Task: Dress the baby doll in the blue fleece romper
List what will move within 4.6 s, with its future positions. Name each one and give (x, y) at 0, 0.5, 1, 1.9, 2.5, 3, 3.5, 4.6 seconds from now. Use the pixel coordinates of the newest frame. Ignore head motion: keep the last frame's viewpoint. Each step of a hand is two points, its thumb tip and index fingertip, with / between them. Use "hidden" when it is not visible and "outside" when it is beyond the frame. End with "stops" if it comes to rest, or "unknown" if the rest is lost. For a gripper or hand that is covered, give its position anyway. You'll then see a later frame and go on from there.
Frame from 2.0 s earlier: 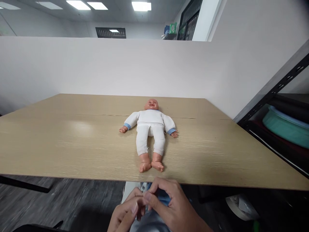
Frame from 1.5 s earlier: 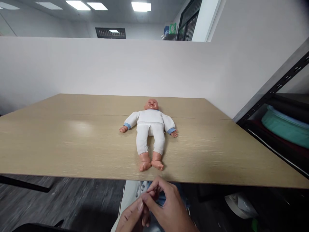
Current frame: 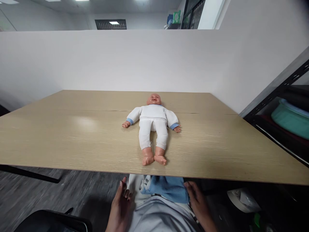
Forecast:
blue fleece romper: (165, 188) (165, 188) (167, 203) (154, 109) (150, 105) (150, 106) (155, 104) (147, 108)

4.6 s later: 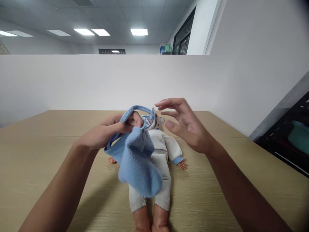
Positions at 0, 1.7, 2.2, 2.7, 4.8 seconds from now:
blue fleece romper: (137, 153) (146, 180) (142, 184) (158, 182) (150, 192)
left hand: (136, 130)/(134, 129) (150, 155)/(148, 157) (147, 156)/(147, 155) (134, 147)/(142, 153) unknown
right hand: (162, 127)/(158, 109) (183, 193)/(159, 167) (156, 207)/(142, 187) (157, 168)/(146, 155) (156, 206)/(150, 190)

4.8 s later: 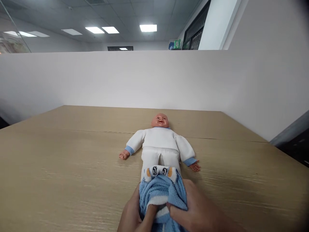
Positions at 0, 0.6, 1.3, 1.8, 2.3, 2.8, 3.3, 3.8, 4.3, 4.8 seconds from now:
blue fleece romper: (163, 193) (165, 183) (155, 209) (158, 197) (159, 178) (166, 183) (171, 187) (182, 186) stops
baby doll in white outfit: (160, 151) (160, 151) (159, 143) (158, 143) (159, 142) stops
right hand: (170, 208)/(163, 191) (166, 175)/(168, 176) (157, 208)/(148, 184) (159, 200)/(156, 184) (165, 183)/(160, 169) (183, 166)/(168, 163) (177, 170)/(172, 172) (192, 156)/(178, 158) (204, 174)/(180, 168) (206, 179)/(179, 167)

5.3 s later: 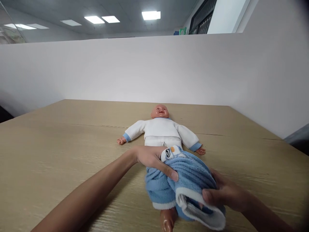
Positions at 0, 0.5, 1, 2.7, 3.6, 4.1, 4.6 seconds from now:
blue fleece romper: (181, 184) (180, 181) (177, 176) (180, 204) (179, 208) (179, 205) (177, 196)
left hand: (179, 186)/(183, 184) (176, 178)/(181, 178) (187, 174)/(192, 168) (180, 199)/(172, 177) (174, 202)/(180, 178) (170, 203)/(179, 175) (172, 197)/(184, 172)
right hand: (206, 198)/(179, 176) (211, 199)/(184, 172) (183, 164)/(177, 154) (200, 211)/(195, 197) unknown

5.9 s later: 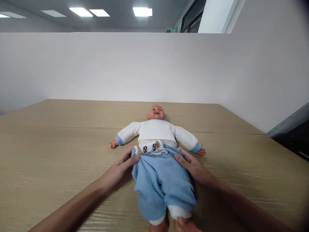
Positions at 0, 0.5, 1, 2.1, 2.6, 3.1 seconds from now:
blue fleece romper: (161, 175) (157, 174) (156, 167) (154, 171) stops
baby doll in white outfit: (157, 140) (156, 140) (156, 142) (155, 146) stops
left hand: (141, 153)/(145, 148) (143, 143)/(140, 147) unknown
right hand: (175, 154)/(172, 158) (173, 146)/(177, 150) (171, 138)/(166, 138) (172, 142)/(169, 142) (178, 145)/(170, 144) (176, 149)/(171, 145)

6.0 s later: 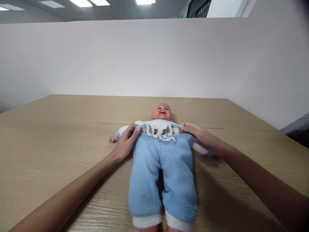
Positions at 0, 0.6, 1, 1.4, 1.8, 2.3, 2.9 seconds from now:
blue fleece romper: (162, 166) (161, 163) (159, 158) (157, 159) (160, 163) (160, 161) (161, 163)
left hand: (142, 128)/(142, 134) (135, 129)/(136, 129) (134, 132)/(134, 134) (127, 133)/(130, 132) (131, 127)/(131, 133) (137, 121)/(135, 126) (145, 118)/(141, 122)

